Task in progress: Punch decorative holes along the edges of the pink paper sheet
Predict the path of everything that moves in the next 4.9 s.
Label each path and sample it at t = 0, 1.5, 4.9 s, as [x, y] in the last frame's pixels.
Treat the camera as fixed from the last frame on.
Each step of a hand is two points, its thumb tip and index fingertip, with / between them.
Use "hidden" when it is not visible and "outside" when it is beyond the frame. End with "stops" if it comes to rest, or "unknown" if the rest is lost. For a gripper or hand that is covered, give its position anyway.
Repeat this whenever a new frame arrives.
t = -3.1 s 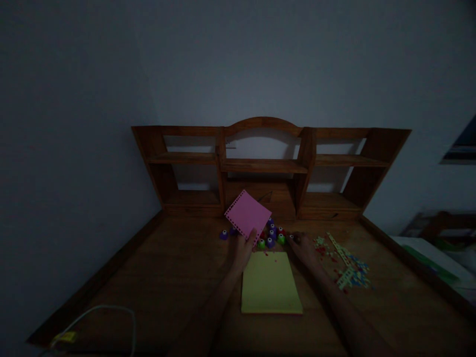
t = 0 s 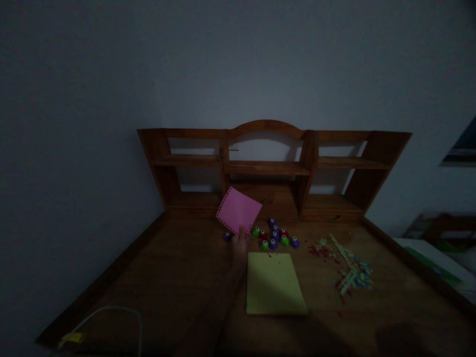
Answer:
pink paper sheet: [239, 212] [218, 217] hidden
left hand: [244, 225]/[246, 237] [230, 224]/[235, 233] unknown

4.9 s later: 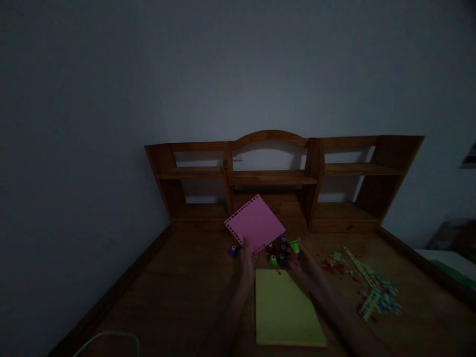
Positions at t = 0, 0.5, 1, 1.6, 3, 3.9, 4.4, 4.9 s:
green craft punch: [295, 246] [295, 246] [302, 246] [296, 245] [287, 249] [287, 253] [287, 253] [282, 254]
right hand: [298, 242]/[295, 246] [297, 246]/[296, 243] [304, 241]/[301, 248] [299, 241]/[296, 243] [290, 243]/[282, 252] [280, 256]/[280, 248] [279, 259]/[280, 247] [278, 262]/[279, 249]

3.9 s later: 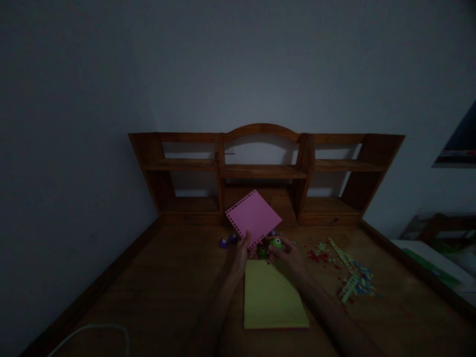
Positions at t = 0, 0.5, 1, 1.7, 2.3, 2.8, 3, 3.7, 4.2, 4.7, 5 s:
pink paper sheet: [254, 218] [254, 217] [256, 218] [258, 219] [260, 219] [260, 218] [261, 219] [259, 217] [261, 219] [264, 220] [264, 221]

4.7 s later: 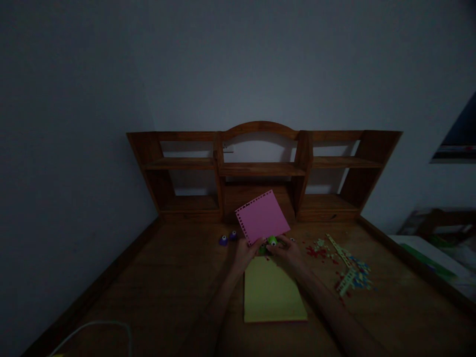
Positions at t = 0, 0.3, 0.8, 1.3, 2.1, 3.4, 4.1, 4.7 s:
pink paper sheet: [263, 217] [263, 219] [264, 220] [264, 220] [265, 222] [248, 214] stops
green craft punch: [272, 241] [272, 240] [272, 241] [272, 242] [273, 245] [274, 239] [281, 234] [273, 237]
left hand: [264, 239]/[259, 249] [264, 240]/[260, 249] [266, 240]/[263, 243] [266, 241]/[266, 244] [268, 243]/[266, 249] [257, 233]/[255, 240] [256, 233]/[254, 239] unknown

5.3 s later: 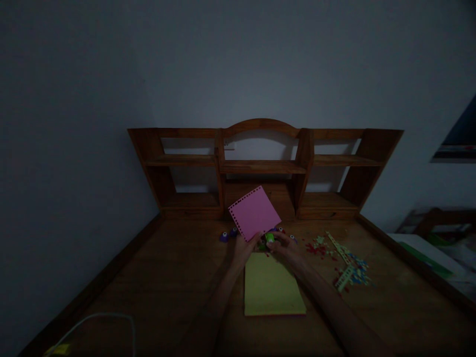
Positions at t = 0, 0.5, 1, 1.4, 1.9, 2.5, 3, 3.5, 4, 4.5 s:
pink paper sheet: [254, 212] [255, 212] [258, 213] [257, 213] [258, 214] [258, 214] [259, 215] [258, 215] [261, 218] [262, 218]

